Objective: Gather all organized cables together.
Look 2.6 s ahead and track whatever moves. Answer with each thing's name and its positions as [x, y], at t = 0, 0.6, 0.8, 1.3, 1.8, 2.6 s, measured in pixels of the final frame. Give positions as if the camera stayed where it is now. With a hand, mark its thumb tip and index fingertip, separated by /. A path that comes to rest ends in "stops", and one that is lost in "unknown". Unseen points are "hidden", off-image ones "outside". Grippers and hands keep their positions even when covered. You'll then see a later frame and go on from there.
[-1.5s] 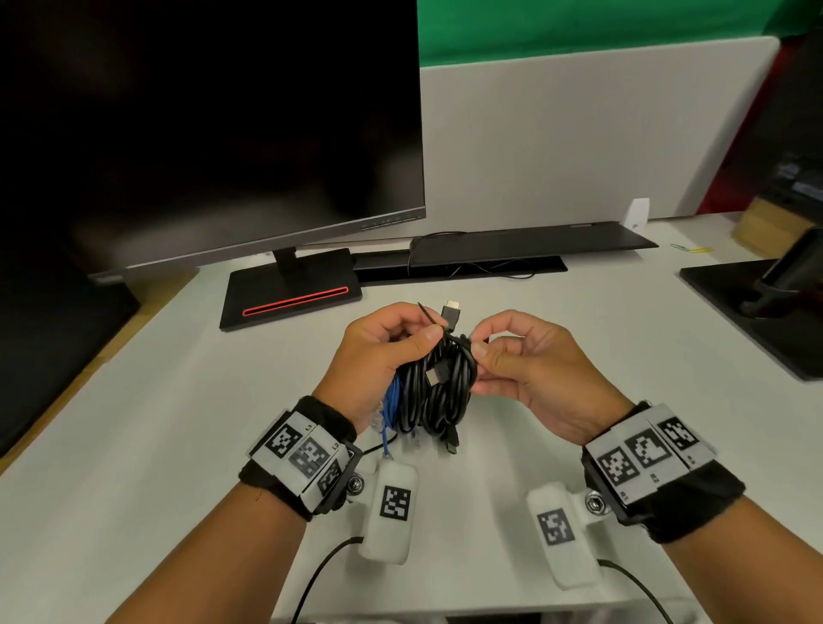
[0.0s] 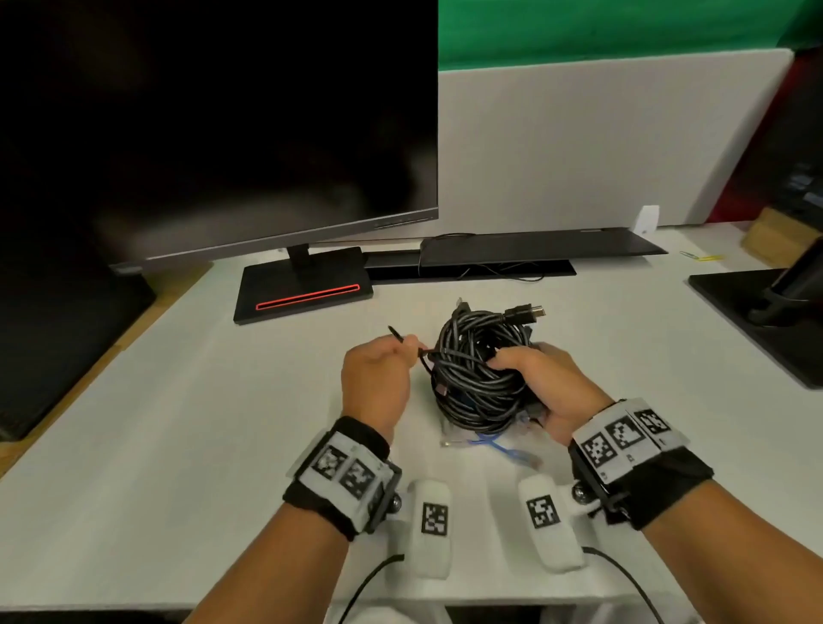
bundle of coiled black and blue cables with a tie: [480, 371] [478, 370] [475, 368] [462, 366] [457, 370] [482, 370]
left hand: [409, 342]/[427, 358] [405, 332]/[414, 357] [397, 335]/[412, 354] [414, 313]/[425, 353] [412, 319]/[420, 342] [465, 408]/[454, 339]
right hand: [487, 363]/[487, 358] [487, 352]/[513, 336] [478, 325]/[520, 262] [430, 416]/[427, 336] [422, 410]/[417, 322] [489, 419]/[477, 325]

